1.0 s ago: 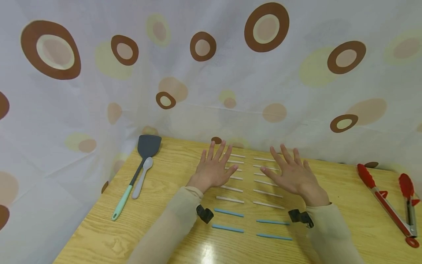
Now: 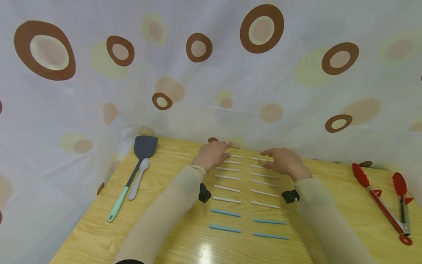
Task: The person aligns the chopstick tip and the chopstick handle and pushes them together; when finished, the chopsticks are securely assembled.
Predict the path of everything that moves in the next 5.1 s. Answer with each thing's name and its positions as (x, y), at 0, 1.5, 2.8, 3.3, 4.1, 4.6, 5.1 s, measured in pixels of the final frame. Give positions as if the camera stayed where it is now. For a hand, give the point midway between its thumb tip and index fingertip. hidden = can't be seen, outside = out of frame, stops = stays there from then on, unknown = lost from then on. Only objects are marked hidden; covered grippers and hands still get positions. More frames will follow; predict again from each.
white chopstick handle: (233, 155) (232, 158) (241, 151) (242, 158) (244, 162) stops
white chopstick tip: (262, 160) (261, 161) (264, 155) (267, 165) (266, 167) stops
left hand: (237, 149) (229, 156) (239, 151) (239, 158) (241, 162) stops
right hand: (264, 159) (265, 161) (272, 158) (275, 167) (274, 170) (273, 170) (271, 169)

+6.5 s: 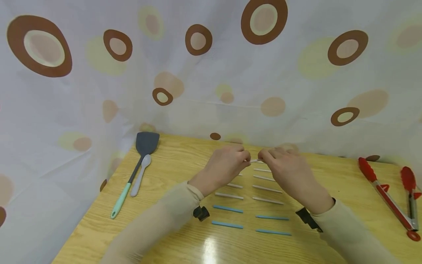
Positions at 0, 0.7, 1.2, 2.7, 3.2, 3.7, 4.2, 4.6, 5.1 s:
white chopstick handle: (250, 161) (223, 159) (187, 174) hidden (169, 183) stops
white chopstick tip: (258, 160) (233, 146) (200, 148) hidden (173, 162) stops
left hand: (251, 162) (226, 157) (199, 158) (188, 163) (212, 161) (232, 155) (236, 158) (236, 158) (236, 151)

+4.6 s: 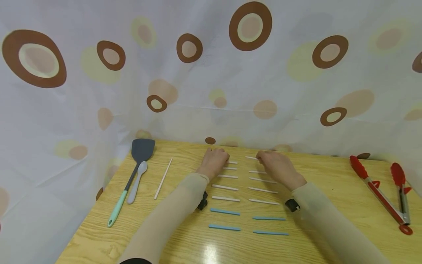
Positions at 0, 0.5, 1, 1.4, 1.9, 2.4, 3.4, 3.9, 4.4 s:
white chopstick handle: (229, 162) (230, 154) (231, 151) (231, 151) (235, 154) (235, 157) (233, 157) (234, 157) (232, 159)
white chopstick tip: (256, 158) (254, 158) (253, 156) (254, 154) (251, 155) (250, 158) (248, 158) stops
left hand: (231, 161) (230, 154) (231, 152) (232, 152) (234, 154) (235, 156) (233, 158) (234, 157) (232, 160)

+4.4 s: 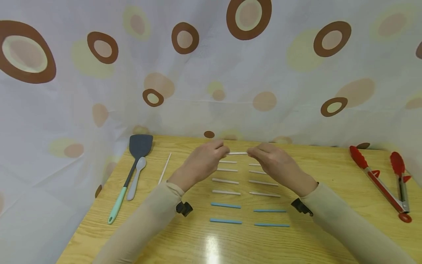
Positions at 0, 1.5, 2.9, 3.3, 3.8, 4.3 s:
white chopstick handle: (231, 153) (180, 173) (167, 182) (166, 183) (166, 182) hidden
white chopstick tip: (245, 153) (191, 150) (176, 159) (176, 159) (176, 159) hidden
left hand: (231, 155) (192, 161) (179, 164) (179, 165) (179, 165) (189, 159)
right hand: (253, 154) (253, 160) (259, 165) (259, 166) (260, 162) (256, 161)

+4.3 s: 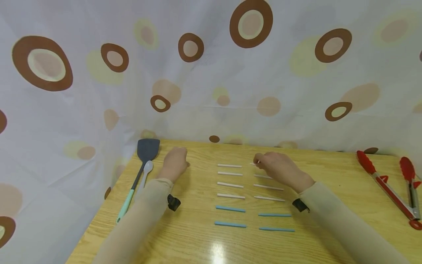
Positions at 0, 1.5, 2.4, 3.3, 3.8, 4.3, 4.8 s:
white chopstick tip: (259, 164) (259, 167) (257, 163) (251, 163) (248, 164) stops
left hand: (194, 162) (236, 166) (237, 161) (239, 162) (237, 164) (234, 164) (233, 165)

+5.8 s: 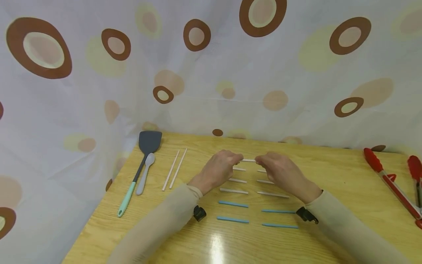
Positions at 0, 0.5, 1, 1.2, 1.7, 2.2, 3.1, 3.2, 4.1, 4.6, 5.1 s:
white chopstick handle: (243, 160) (247, 161) (234, 160) (214, 163) (188, 183) (183, 184) (179, 184) (179, 184) (182, 177) stops
white chopstick tip: (254, 161) (253, 160) (247, 154) (225, 148) (199, 158) (193, 161) (188, 161) stops
left hand: (240, 160) (248, 161) (237, 163) (224, 162) (201, 165) (196, 165) (192, 166) (193, 166) (232, 163) (241, 168) (240, 163)
right hand: (260, 163) (257, 162) (256, 157) (262, 159) (270, 168) (270, 171) (273, 173) (273, 173) (268, 166) stops

